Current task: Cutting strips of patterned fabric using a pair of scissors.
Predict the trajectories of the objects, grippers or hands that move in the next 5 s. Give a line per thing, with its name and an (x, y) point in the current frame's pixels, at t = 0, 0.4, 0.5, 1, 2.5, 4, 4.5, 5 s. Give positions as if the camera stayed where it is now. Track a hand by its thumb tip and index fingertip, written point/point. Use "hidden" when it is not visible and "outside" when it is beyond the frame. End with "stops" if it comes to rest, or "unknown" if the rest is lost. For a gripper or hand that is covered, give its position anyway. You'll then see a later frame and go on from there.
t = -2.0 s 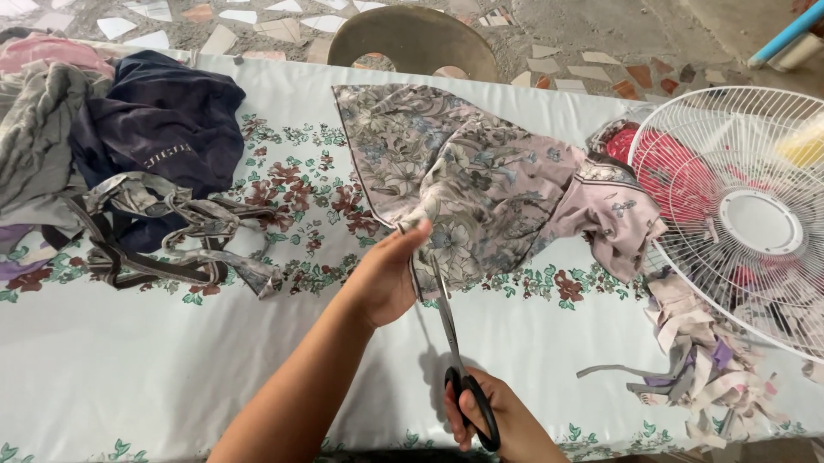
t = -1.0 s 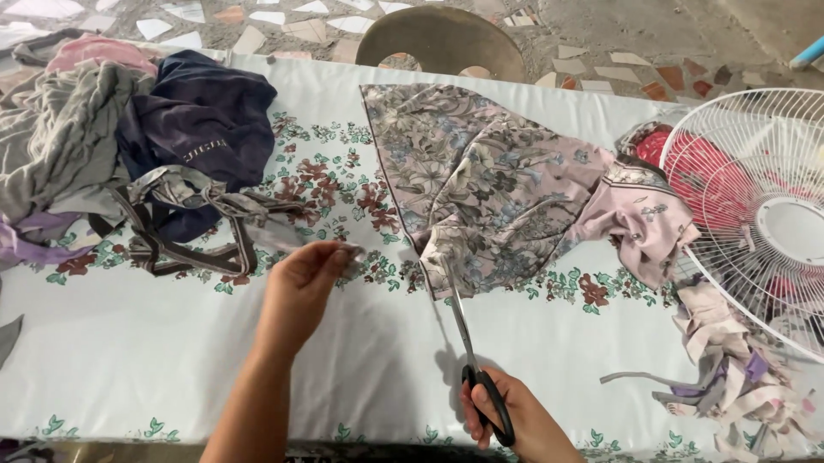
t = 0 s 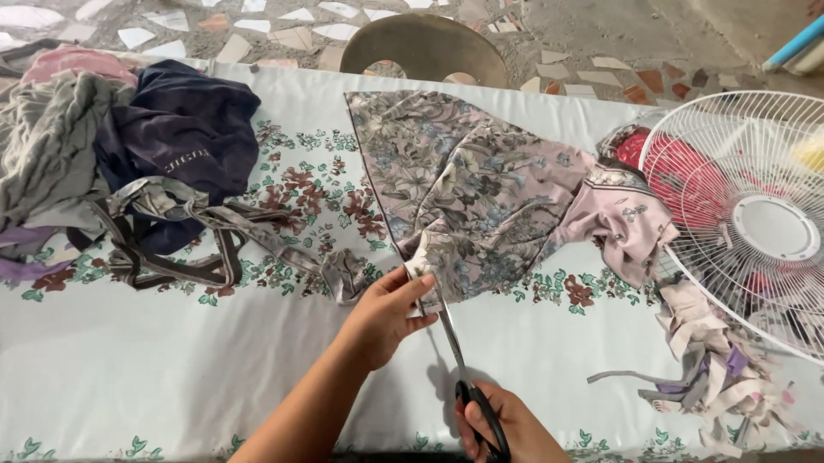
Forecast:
black-handled scissors: (462, 373) (464, 380) (464, 380) (466, 379) (470, 387) (476, 363) (472, 364) (466, 355)
left hand: (426, 281)/(433, 272) (439, 317)/(429, 254) (440, 317)/(429, 256) (449, 327)/(440, 268) (454, 351)/(438, 279) (454, 331)/(455, 298) (436, 275)/(441, 273) (445, 303)/(432, 280)
right hand: (467, 404)/(460, 418) (469, 413)/(462, 429) (470, 410)/(462, 428) (476, 406)/(457, 417) (480, 399)/(468, 434) (494, 372)/(470, 411) (478, 378)/(475, 408) (480, 361)/(461, 399)

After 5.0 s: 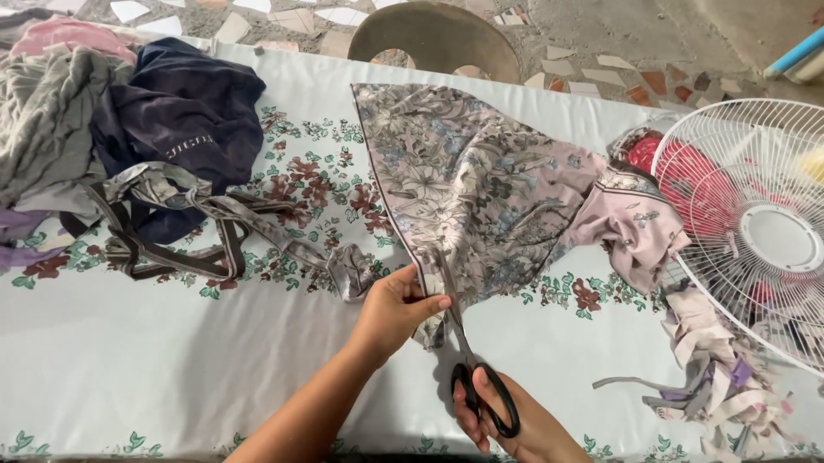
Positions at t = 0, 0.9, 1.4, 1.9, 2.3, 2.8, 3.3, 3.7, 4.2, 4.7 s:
black-handled scissors: (467, 356) (473, 378) (470, 369) (469, 364) (470, 365) (465, 367) (460, 344) (463, 341) (458, 343) (456, 328)
pink floral garment: (505, 189) (503, 193) (498, 195) (499, 197) (499, 198) (493, 198) (496, 205) (496, 204) (502, 208) (504, 209)
left hand: (447, 303)/(434, 279) (442, 317)/(441, 301) (444, 325)/(433, 280) (446, 322)/(428, 277) (422, 273)/(426, 272) (430, 292)/(428, 275) (441, 310)/(436, 279) (422, 267)/(424, 257) (421, 278)/(405, 243) (439, 298)/(428, 261)
right hand: (481, 363)/(461, 401) (498, 389)/(465, 423) (489, 373)/(467, 411) (484, 372)/(466, 407) (479, 378)/(471, 414) (476, 382)/(468, 418) (474, 351)/(463, 390) (473, 353)/(470, 390) (477, 345)/(462, 386) (471, 332)/(452, 374)

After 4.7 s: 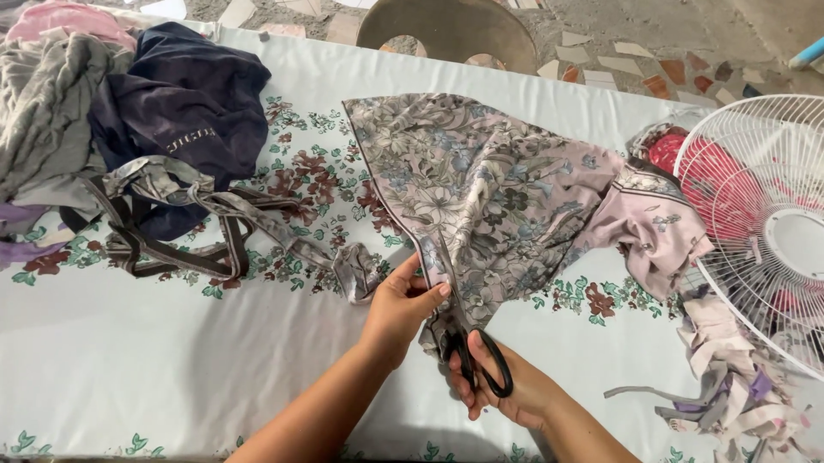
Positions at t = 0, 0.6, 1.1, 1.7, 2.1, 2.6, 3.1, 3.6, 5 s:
black-handled scissors: (461, 322) (461, 320) (464, 329) (465, 326) (459, 304) (458, 307) (456, 292) (453, 291) (448, 279)
left hand: (445, 291)/(434, 253) (446, 294)/(442, 269) (445, 292)/(438, 259) (431, 259)/(432, 244) (443, 280)/(442, 253) (424, 253)/(426, 240) (428, 252)/(423, 235) (425, 251)/(425, 238) (401, 204)/(401, 195)
right hand: (477, 325)/(457, 367) (477, 326)/(456, 370) (472, 335)/(466, 374) (473, 335)/(471, 371) (475, 309)/(463, 352) (469, 313)/(469, 350) (469, 298)/(458, 338) (463, 298)/(458, 335) (455, 283)/(455, 320)

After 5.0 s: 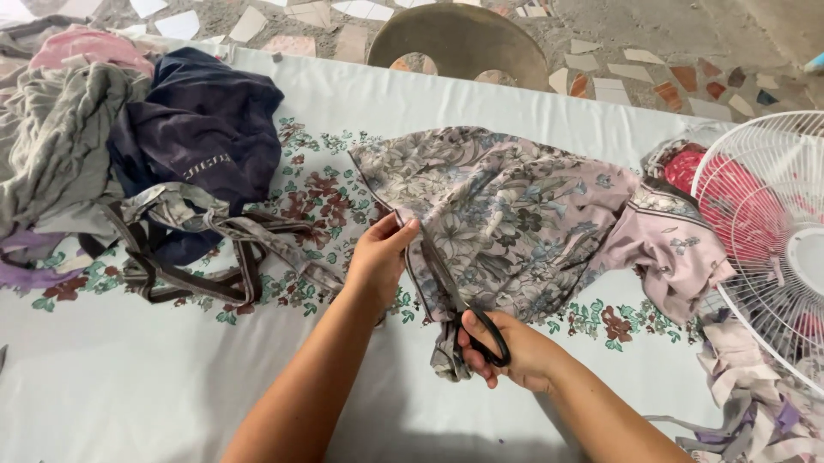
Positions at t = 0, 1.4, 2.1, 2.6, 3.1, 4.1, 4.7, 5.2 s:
black-handled scissors: (458, 304) (447, 280) (439, 265) (438, 266) (432, 250) (426, 246) stops
left hand: (410, 224)/(410, 213) (401, 214)/(378, 169) (404, 222)/(387, 185) (409, 224)/(382, 182) (412, 227)/(379, 180) (376, 180)/(358, 175) (374, 172)/(352, 170) (388, 189)/(358, 174)
right hand: (466, 309)/(465, 346) (456, 286)/(454, 325) (445, 258)/(441, 302) (443, 266)/(443, 306) (438, 238)/(435, 283) (430, 250)/(431, 285) stops

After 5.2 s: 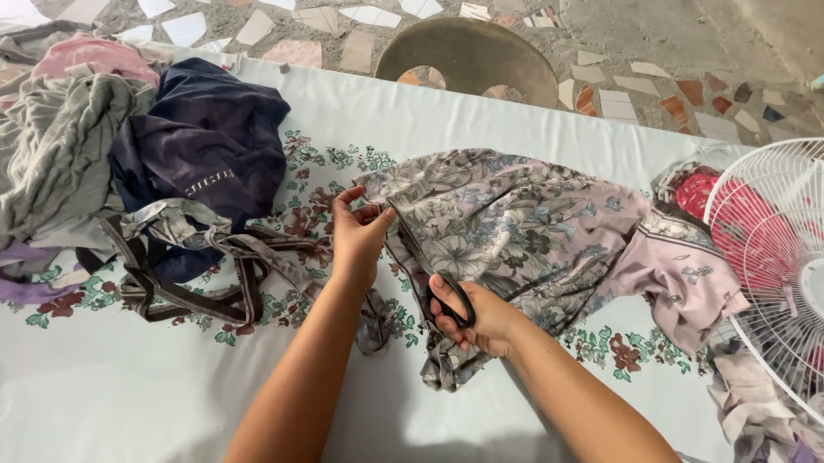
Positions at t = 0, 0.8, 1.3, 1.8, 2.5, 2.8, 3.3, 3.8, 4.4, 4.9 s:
black-handled scissors: (430, 270) (424, 249) (424, 251) (416, 229) (429, 208) (448, 182) (440, 252) (660, 290) (576, 293) (589, 309)
pink floral garment: (543, 242) (541, 238) (541, 239) (545, 239) (544, 236) (545, 236) (536, 260) stops
long pink floral strip with dark piping: hidden hidden hidden hidden (405, 246) (411, 275) (402, 242) (470, 313) (458, 333) (445, 326)
left hand: (393, 209)/(361, 192) (398, 221)/(362, 180) (408, 230)/(364, 176) (409, 233)/(366, 178) (398, 239)/(375, 177) (398, 265)/(408, 208) (374, 203)/(378, 177) (334, 331)/(348, 345) (329, 366)/(349, 375) (315, 331)/(314, 361)
right hand: (434, 274)/(438, 311) (430, 245)/(430, 289) (433, 246)/(433, 291) (424, 223)/(427, 265) (439, 205)/(439, 244) (461, 180)/(450, 224) (415, 316)/(428, 284) (566, 306)/(606, 293) (541, 327)/(556, 312) (558, 337)/(578, 320)

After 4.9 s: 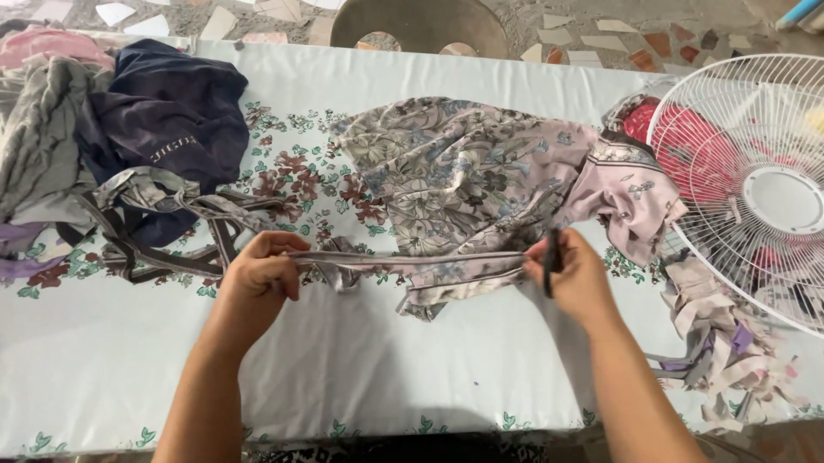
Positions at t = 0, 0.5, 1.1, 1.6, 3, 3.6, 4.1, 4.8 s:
black-handled scissors: (552, 238) (652, 209) (696, 191) (746, 197) (563, 224) (490, 240) (664, 187) (662, 184)
long pink floral strip with dark piping: (418, 264) (498, 281) (514, 242) (524, 239) (456, 296) (445, 286) (357, 199) (415, 200)
left hand: (297, 276)/(297, 299) (307, 282)/(293, 304) (392, 299)/(391, 294) (382, 286)/(386, 252) (398, 294)/(418, 298) (432, 275)/(455, 274) (69, 206)/(56, 176) (190, 209)/(192, 183)
right hand: (526, 267)/(544, 250) (596, 252)/(617, 232) (624, 218)/(650, 203) (673, 213)/(697, 204) (487, 285)/(513, 263) (453, 300)/(469, 267) (614, 208)/(617, 206) (646, 186)/(642, 190)

